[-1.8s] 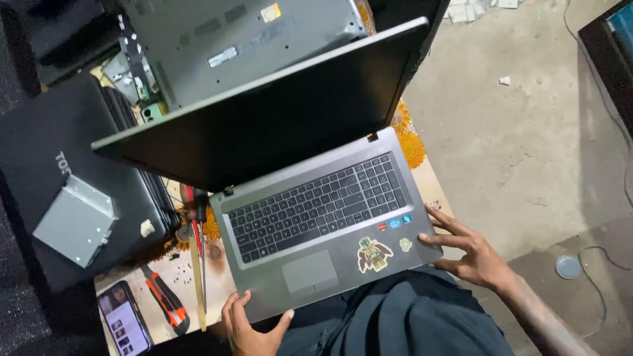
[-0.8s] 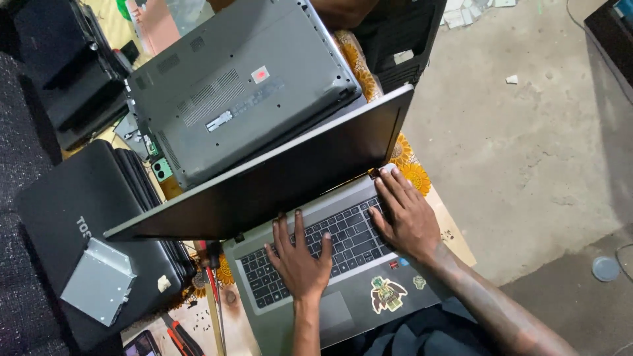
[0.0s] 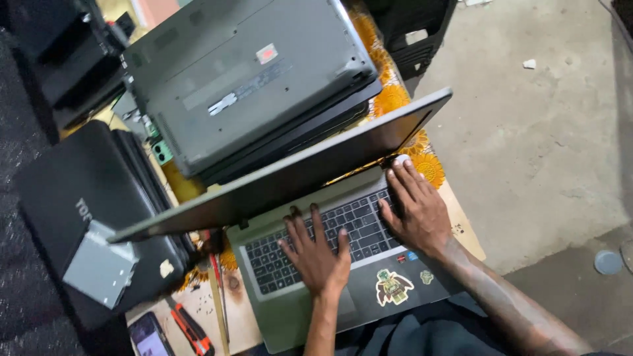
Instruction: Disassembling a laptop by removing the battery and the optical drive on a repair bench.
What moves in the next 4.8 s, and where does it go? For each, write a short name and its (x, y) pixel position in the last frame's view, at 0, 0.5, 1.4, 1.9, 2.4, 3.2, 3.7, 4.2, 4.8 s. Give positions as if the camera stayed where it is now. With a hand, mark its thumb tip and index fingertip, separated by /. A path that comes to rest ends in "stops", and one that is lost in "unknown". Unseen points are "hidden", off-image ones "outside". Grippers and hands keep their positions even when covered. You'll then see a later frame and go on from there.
silver HP laptop: (318, 213) (318, 223) (333, 268) (322, 234) (319, 225) (322, 226) (321, 222) (319, 225) (318, 234)
left hand: (343, 228)/(313, 207) (344, 235)/(309, 210) (250, 239)/(225, 227) (258, 244)/(262, 259) (248, 235)/(247, 248) (237, 237)/(221, 231) (237, 232)/(228, 225) (238, 241)/(218, 234) (243, 231)/(217, 233)
right hand: (379, 204)/(389, 171) (330, 165)/(296, 130) (372, 231)/(348, 245) (323, 174)/(311, 170) (315, 164)/(298, 153) (323, 174)/(308, 166) (324, 169)/(304, 160) (324, 168)/(308, 165) (321, 185)/(308, 173)

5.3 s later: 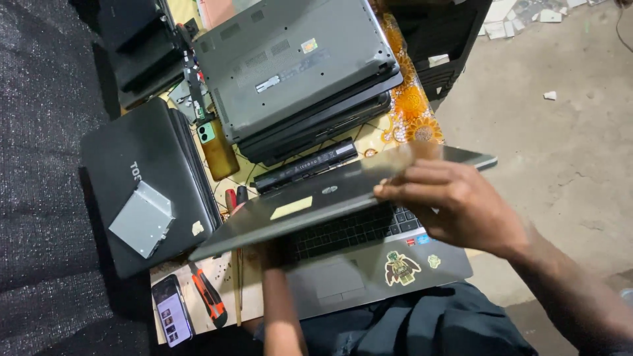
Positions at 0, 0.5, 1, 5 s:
silver HP laptop: (346, 220) (355, 231) (360, 248) (358, 241)
left hand: (260, 199)/(262, 217) (252, 210)/(254, 211) (252, 217)/(252, 204) unknown
right hand: (391, 203)/(374, 193) (422, 270)/(401, 264) (424, 301)/(407, 291) (447, 289)/(453, 244)

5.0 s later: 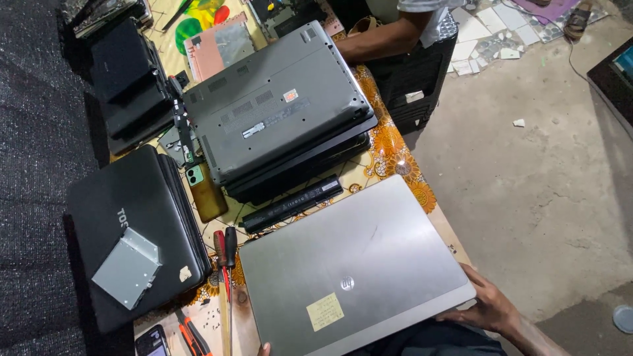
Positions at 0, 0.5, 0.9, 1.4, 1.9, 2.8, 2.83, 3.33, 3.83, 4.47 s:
silver HP laptop: (351, 272) (352, 272) (348, 274) (342, 268) (340, 263) (331, 264) (331, 264) (323, 267) (322, 268) (346, 265)
right hand: (442, 317)/(443, 269) (442, 315)/(440, 275) (441, 318)/(446, 263) (445, 317)/(444, 265) (417, 327)/(421, 273) outside/(318, 333) outside/(308, 340) outside/(285, 354) outside/(286, 353) (328, 353)/(306, 345)

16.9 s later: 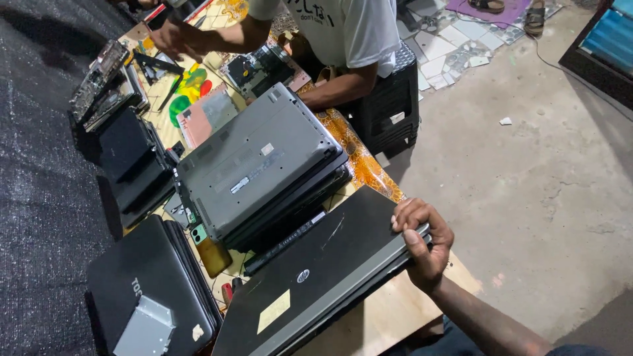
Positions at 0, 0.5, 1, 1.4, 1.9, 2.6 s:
silver HP laptop: (316, 279) (330, 320) (317, 342) (343, 320) (361, 310) (349, 288)
right hand: (409, 234)/(406, 235) (417, 240)/(418, 237) (370, 284)/(384, 223) (344, 236)/(359, 215) (353, 225)/(367, 217) (343, 204)/(358, 200)

